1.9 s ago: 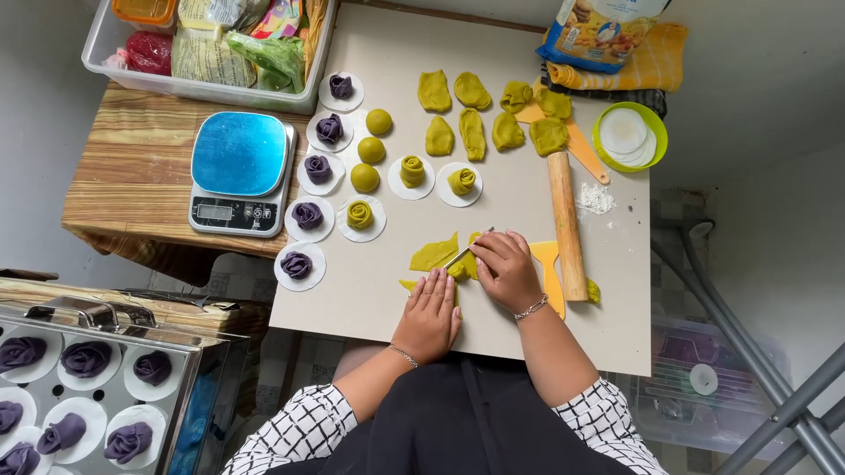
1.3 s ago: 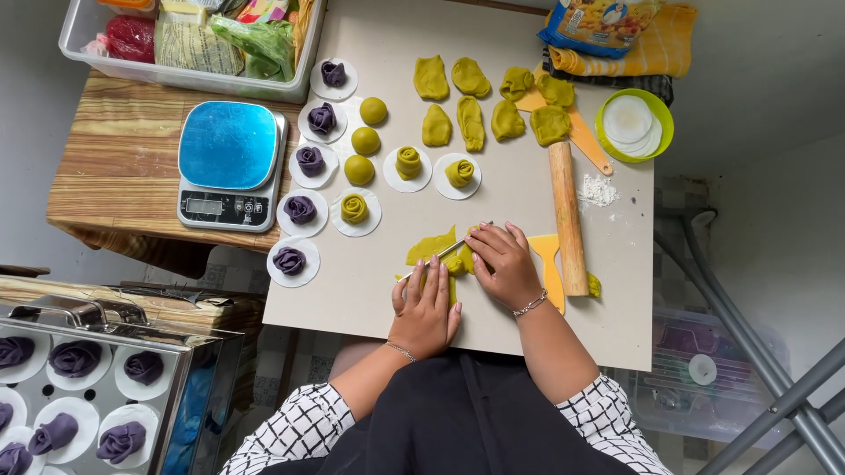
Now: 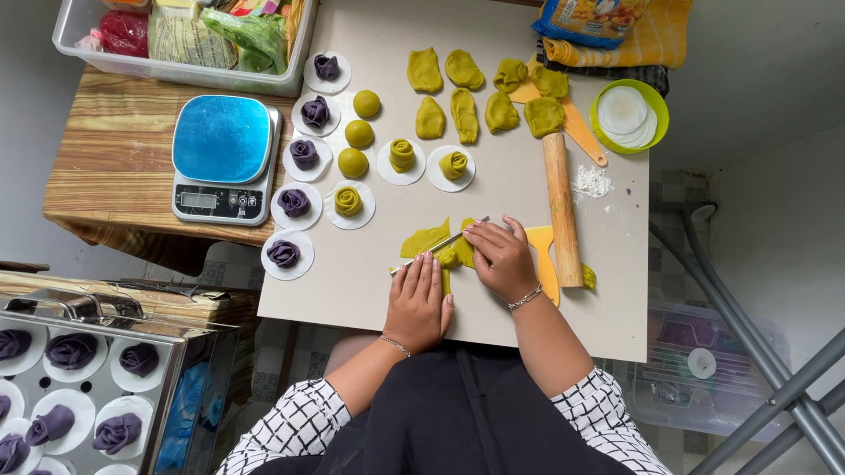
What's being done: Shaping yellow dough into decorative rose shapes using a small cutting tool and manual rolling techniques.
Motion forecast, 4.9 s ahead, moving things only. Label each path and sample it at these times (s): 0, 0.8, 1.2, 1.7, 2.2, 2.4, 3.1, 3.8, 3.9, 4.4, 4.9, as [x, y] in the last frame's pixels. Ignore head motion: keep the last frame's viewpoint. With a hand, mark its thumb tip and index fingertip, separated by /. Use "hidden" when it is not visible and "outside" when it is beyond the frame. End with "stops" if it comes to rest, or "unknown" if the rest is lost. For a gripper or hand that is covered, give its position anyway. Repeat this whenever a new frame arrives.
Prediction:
left hand: [450, 296]/[440, 262] [451, 297]/[439, 259] [456, 295]/[431, 251] [452, 295]/[437, 256] [451, 296]/[439, 259] [453, 293]/[435, 253] [453, 296]/[435, 257] [459, 284]/[430, 247] [461, 288]/[433, 250] [455, 278]/[427, 242] [457, 285]/[429, 250]
right hand: [476, 247]/[464, 235] [479, 242]/[460, 231] [480, 242]/[453, 223] [480, 243]/[454, 227] stops

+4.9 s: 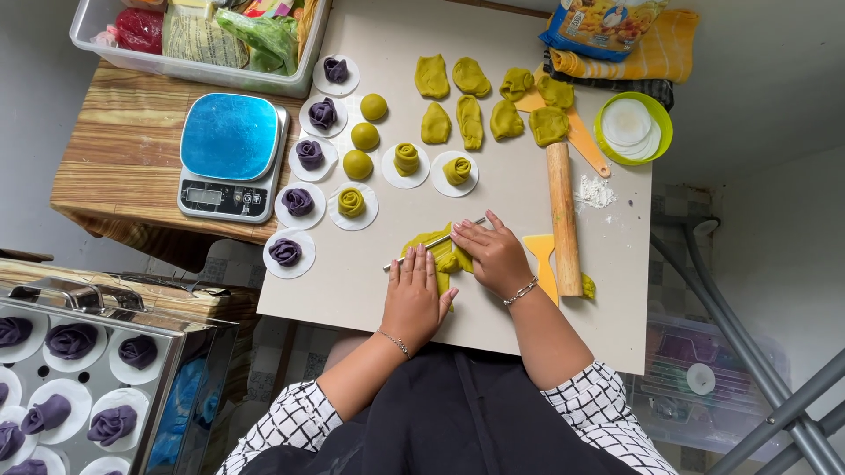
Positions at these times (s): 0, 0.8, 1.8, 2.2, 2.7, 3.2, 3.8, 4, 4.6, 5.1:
left hand: [456, 290]/[430, 254] [455, 279]/[426, 246] [452, 284]/[422, 250] [445, 264]/[413, 236] [444, 272]/[419, 250] [438, 257]/[409, 232] [440, 260]/[412, 235] [438, 261]/[413, 236] [428, 280]/[418, 253] [422, 278]/[419, 244]
right hand: [472, 246]/[451, 236] [469, 244]/[452, 233] [472, 242]/[453, 232] [471, 236]/[444, 220] [470, 240]/[452, 231] [469, 233]/[444, 217] [471, 234]/[448, 221] [472, 232]/[456, 218] [475, 234]/[470, 233] [489, 229]/[483, 229]

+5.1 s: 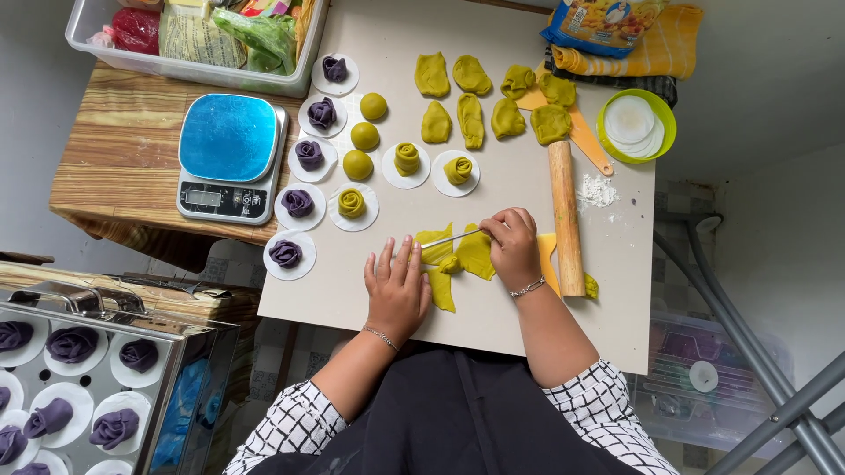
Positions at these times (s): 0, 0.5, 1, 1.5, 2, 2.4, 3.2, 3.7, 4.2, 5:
left hand: [422, 279]/[419, 245] [425, 285]/[429, 263] [450, 301]/[438, 270] [448, 291]/[434, 259] [452, 281]/[430, 247] [454, 284]/[434, 245] [455, 280]/[428, 250] [457, 285]/[429, 252] [454, 269]/[424, 237] [454, 264]/[422, 234]
right hand: [489, 228]/[483, 229] [484, 238]/[478, 239] [479, 245]/[472, 247] [476, 244]/[469, 240] [473, 242]/[467, 236] [473, 244]/[467, 234] [472, 242]/[461, 233] [476, 243]/[462, 236] [477, 235]/[456, 223] [471, 240]/[452, 226]

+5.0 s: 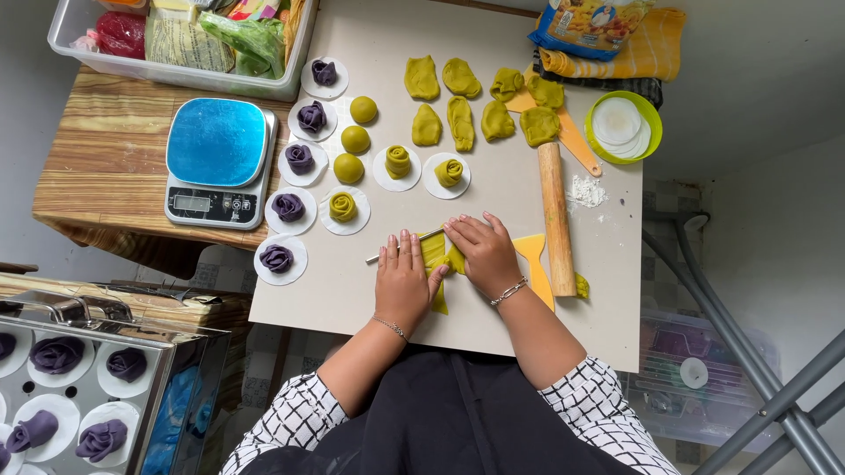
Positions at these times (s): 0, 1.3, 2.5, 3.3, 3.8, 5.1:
thin metal rod: [417, 240] [415, 237] [415, 243] [436, 211] [445, 208] [446, 290]
left hand: [447, 267]/[415, 238] [444, 263]/[411, 230] [442, 275]/[414, 248] [439, 286]/[430, 251] [426, 278]/[395, 243] [401, 284]/[394, 249]
right hand: [463, 243]/[444, 229] [468, 241]/[443, 223] [469, 239]/[454, 227] [491, 219]/[488, 219] [497, 216]/[494, 221] [493, 314]/[490, 318]

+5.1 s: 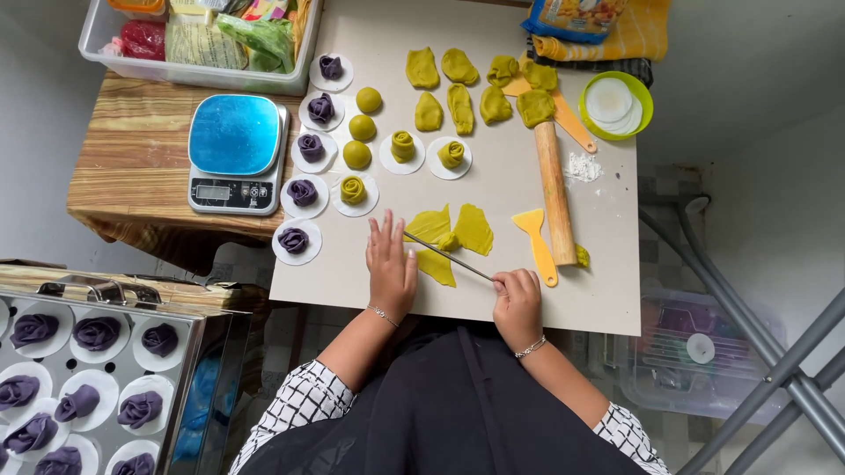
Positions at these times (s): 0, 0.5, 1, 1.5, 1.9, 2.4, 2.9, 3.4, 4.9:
left hand: [410, 253]/[403, 221] [439, 270]/[429, 238] stops
right hand: [498, 278]/[495, 283] [498, 281]/[483, 272] [496, 281]/[479, 264] stops

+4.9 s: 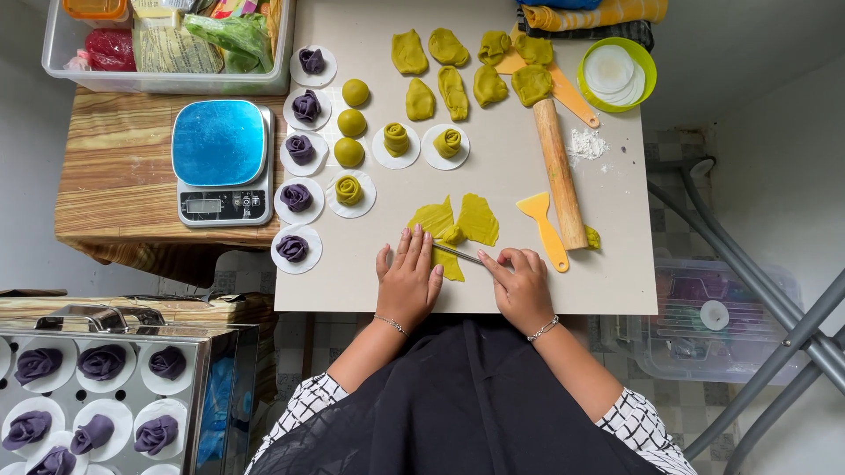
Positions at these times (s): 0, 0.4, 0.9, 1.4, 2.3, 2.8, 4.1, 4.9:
thin metal rod: [456, 252] [452, 257] [455, 255] [450, 260] [450, 264] [452, 261] [448, 270] [447, 269]
left hand: [441, 267]/[431, 236] [435, 268]/[428, 243] [440, 267]/[430, 239] [432, 268]/[426, 249] [429, 272]/[425, 248] [438, 273]/[425, 240] [432, 282]/[425, 255] [431, 281]/[421, 250]
right hand: [500, 273]/[479, 257] [498, 281]/[475, 267] [500, 278]/[477, 260] [494, 284]/[475, 273] [488, 288]/[474, 279] [495, 278]/[477, 267] [486, 292]/[472, 283] [488, 289]/[471, 281]

